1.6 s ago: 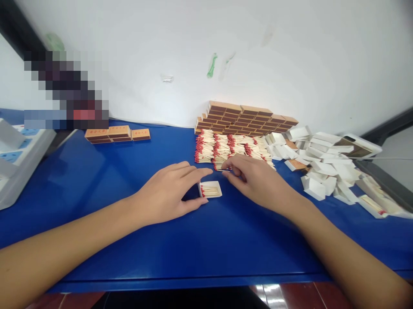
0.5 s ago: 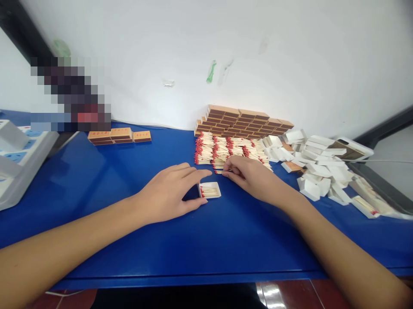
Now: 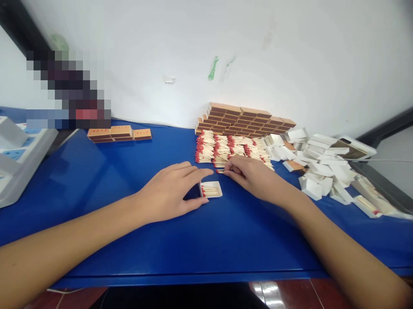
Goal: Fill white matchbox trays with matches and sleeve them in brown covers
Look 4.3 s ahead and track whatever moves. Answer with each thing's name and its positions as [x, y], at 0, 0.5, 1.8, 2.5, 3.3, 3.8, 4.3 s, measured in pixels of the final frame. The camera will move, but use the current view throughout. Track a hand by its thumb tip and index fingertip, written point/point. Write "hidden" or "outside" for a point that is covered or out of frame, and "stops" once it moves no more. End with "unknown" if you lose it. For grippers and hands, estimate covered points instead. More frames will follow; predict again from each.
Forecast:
red-tipped match: [221, 172] [208, 186] hidden hidden hidden hidden hidden
red-tipped match: hidden hidden [220, 171] [220, 171] [215, 175] [210, 184] hidden
right hand: [226, 171]/[228, 174] [215, 187]/[215, 189] [225, 170]/[227, 173] [222, 173]/[220, 173] [222, 174]/[223, 177] [220, 177]/[217, 177] [225, 166]/[224, 168]

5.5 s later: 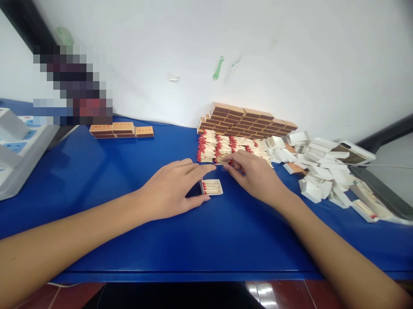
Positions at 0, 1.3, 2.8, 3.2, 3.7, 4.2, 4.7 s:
red-tipped match: [223, 165] [209, 182] hidden hidden hidden hidden hidden
red-tipped match: hidden hidden [219, 165] [219, 169] [220, 171] [220, 172] [218, 174]
right hand: [228, 166]/[224, 165] [212, 182]/[213, 184] [225, 164]/[224, 167] [226, 167]/[226, 170] [226, 170]/[226, 174] [225, 171]/[226, 175] [226, 172]/[228, 178]

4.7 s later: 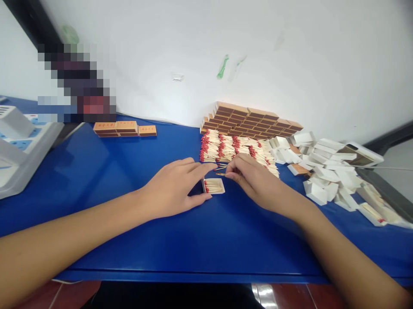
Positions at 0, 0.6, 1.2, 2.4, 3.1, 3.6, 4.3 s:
red-tipped match: [221, 174] [219, 177] [213, 183] hidden hidden hidden hidden
red-tipped match: [221, 168] [221, 168] [221, 168] [221, 168] [219, 171] [214, 184] hidden
right hand: [230, 172]/[231, 178] [227, 175]/[229, 181] [216, 182]/[217, 188] [230, 168]/[231, 172] [226, 170]/[227, 175] [226, 171]/[226, 174] [227, 164]/[225, 164]

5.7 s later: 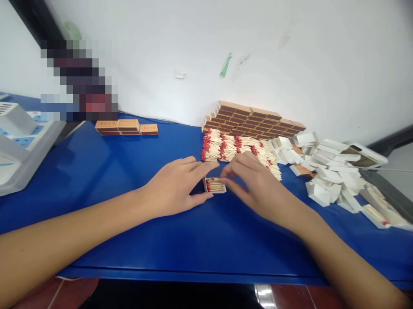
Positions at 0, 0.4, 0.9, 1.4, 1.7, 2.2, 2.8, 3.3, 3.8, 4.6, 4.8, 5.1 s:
red-tipped match: hidden hidden [242, 171] [244, 173] [244, 173] [243, 173] [242, 174] [235, 173] [216, 183] hidden hidden hidden
right hand: [224, 177]/[225, 181] [226, 180]/[225, 185] [244, 169]/[245, 172] [249, 170]/[252, 173] [250, 170]/[251, 175] [248, 171]/[250, 175] [245, 172]/[245, 176] [237, 173]/[239, 177] [222, 179]/[222, 180] [241, 171]/[244, 174] stops

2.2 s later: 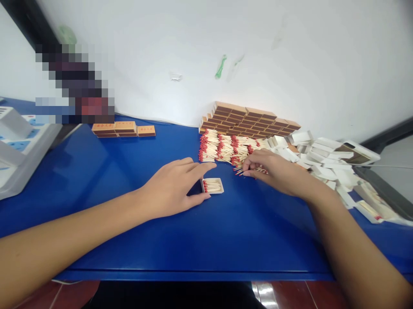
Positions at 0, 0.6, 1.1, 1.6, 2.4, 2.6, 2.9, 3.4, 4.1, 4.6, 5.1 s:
red-tipped match: [241, 173] [239, 173] [232, 172] [213, 182] hidden hidden hidden hidden hidden hidden hidden
red-tipped match: hidden hidden hidden hidden [237, 171] [236, 171] [236, 171] [235, 170] [225, 176] [211, 184] hidden
right hand: [245, 170]/[247, 175] [242, 171]/[243, 175] [233, 172]/[236, 176] [220, 179]/[219, 180] [238, 170]/[241, 174] [238, 172]/[240, 175] [237, 172]/[240, 175] [238, 170]/[237, 171] [228, 176]/[231, 179] [215, 185]/[218, 188] [244, 165]/[244, 168]

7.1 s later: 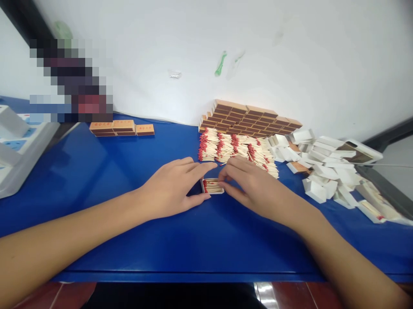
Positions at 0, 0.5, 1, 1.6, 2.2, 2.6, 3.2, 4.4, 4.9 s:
red-tipped match: [239, 175] [239, 175] [239, 175] [239, 175] [239, 175] [236, 175] [213, 184] hidden hidden
right hand: [224, 182]/[224, 185] [218, 184]/[219, 187] [224, 181]/[229, 184] [243, 170]/[247, 173] [245, 173]/[250, 178] [235, 174]/[242, 178] [221, 181]/[224, 185] [218, 188]/[225, 187] [230, 165]/[228, 164]

